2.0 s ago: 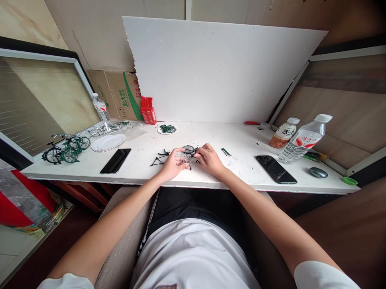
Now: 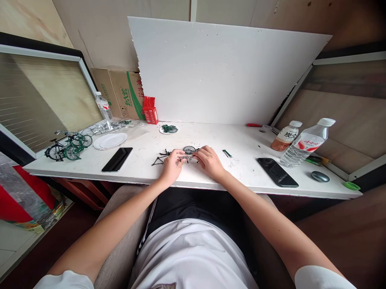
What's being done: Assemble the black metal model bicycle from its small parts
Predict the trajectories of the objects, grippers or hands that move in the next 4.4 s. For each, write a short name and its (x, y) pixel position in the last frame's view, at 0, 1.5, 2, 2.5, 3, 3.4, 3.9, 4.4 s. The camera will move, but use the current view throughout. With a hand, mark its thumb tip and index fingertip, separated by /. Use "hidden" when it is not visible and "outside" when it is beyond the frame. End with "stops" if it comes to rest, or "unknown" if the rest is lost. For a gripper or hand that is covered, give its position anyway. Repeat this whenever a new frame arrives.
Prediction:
left hand: (185, 160)/(185, 155) (181, 163)/(188, 156) (182, 162)/(187, 156) (181, 162)/(187, 156) (178, 163)/(187, 156) (178, 163)/(186, 155) (175, 162)/(185, 155) (175, 159)/(185, 154)
right hand: (196, 156)/(192, 157) (195, 156)/(198, 161) (195, 158)/(197, 160) (194, 159)/(196, 160) (193, 158)/(196, 162) (193, 158)/(195, 165) stops

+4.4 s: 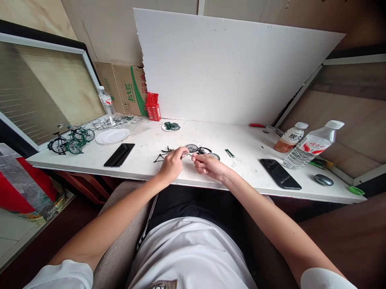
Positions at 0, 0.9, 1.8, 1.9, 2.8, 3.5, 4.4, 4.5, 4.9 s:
small silver chain and crank assembly: (187, 156) (186, 157) (185, 156) (185, 156) (185, 155) (186, 155) (186, 152) (187, 149) (183, 148)
left hand: (177, 157)/(188, 152) (175, 157)/(183, 160) (177, 157)/(185, 154) (177, 157)/(184, 155) (176, 154)/(184, 155) (177, 156)/(182, 162) (179, 153)/(184, 152) (180, 151)/(181, 148) (185, 149)/(180, 144)

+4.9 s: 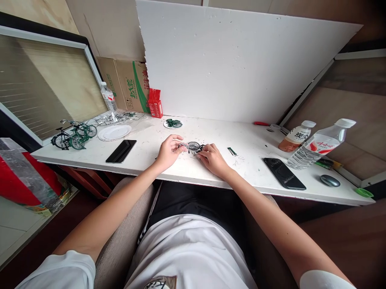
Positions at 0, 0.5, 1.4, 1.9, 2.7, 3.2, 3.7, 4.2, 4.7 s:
small silver chain and crank assembly: (185, 145) (185, 147) (191, 153) (193, 154) (193, 154) (193, 155) (193, 156) (192, 154) (194, 156)
left hand: (187, 147)/(182, 141) (190, 149)/(186, 142) (196, 157)/(194, 150) (194, 155)/(193, 152) (192, 156)/(192, 152) (191, 156)/(192, 152) (190, 157)/(193, 155) (183, 155)/(186, 148) (173, 150)/(169, 149)

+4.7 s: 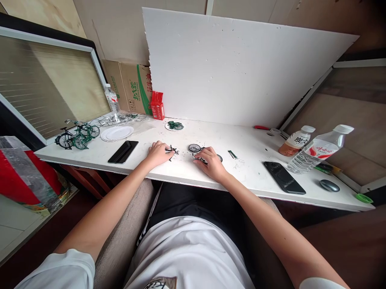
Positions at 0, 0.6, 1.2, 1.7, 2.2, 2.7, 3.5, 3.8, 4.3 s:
small silver chain and crank assembly: (195, 158) (196, 157) (198, 155) (202, 155) (202, 155) (202, 156) (203, 160) stops
black model bicycle frame: (169, 152) (172, 149) (185, 150) (188, 151) (189, 151) (190, 152) (192, 156) stops
left hand: (174, 152)/(170, 150) (176, 146)/(174, 145) (190, 148)/(187, 147) (194, 152)/(187, 148) (194, 154)/(191, 149) (190, 153)/(196, 151) (196, 158)/(199, 156) stops
right hand: (195, 160)/(193, 159) (196, 160)/(194, 158) (202, 154)/(203, 158) (204, 152)/(203, 156) (203, 153)/(203, 158) (203, 157)/(205, 159) (203, 160)/(203, 161) stops

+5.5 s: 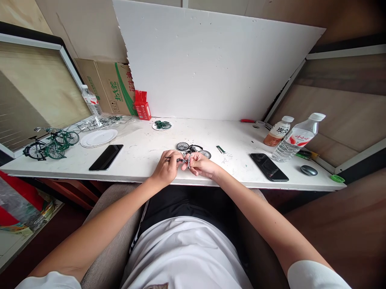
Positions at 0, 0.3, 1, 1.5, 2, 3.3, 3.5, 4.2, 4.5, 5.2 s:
small silver chain and crank assembly: (187, 161) (187, 162) (187, 163) (185, 158) (188, 155) (189, 155) (191, 153) hidden hidden hidden
black model bicycle frame: (178, 160) (179, 161) (178, 163) (178, 158) (177, 153) (175, 155) (173, 154) (172, 154) (171, 153) (170, 151)
left hand: (179, 160)/(184, 159) (179, 161)/(183, 160) (179, 163)/(183, 162) (181, 161)/(182, 155) (180, 157)/(172, 141) (181, 155)/(183, 154) (181, 153)/(183, 155) (177, 155)/(178, 152) (174, 155)/(178, 151) (172, 152)/(175, 150)
right hand: (186, 163)/(188, 164) (185, 165)/(188, 164) (185, 168)/(189, 163) (187, 156)/(186, 161) (190, 147)/(190, 155) (190, 149)/(189, 154) (193, 144)/(196, 149) unknown

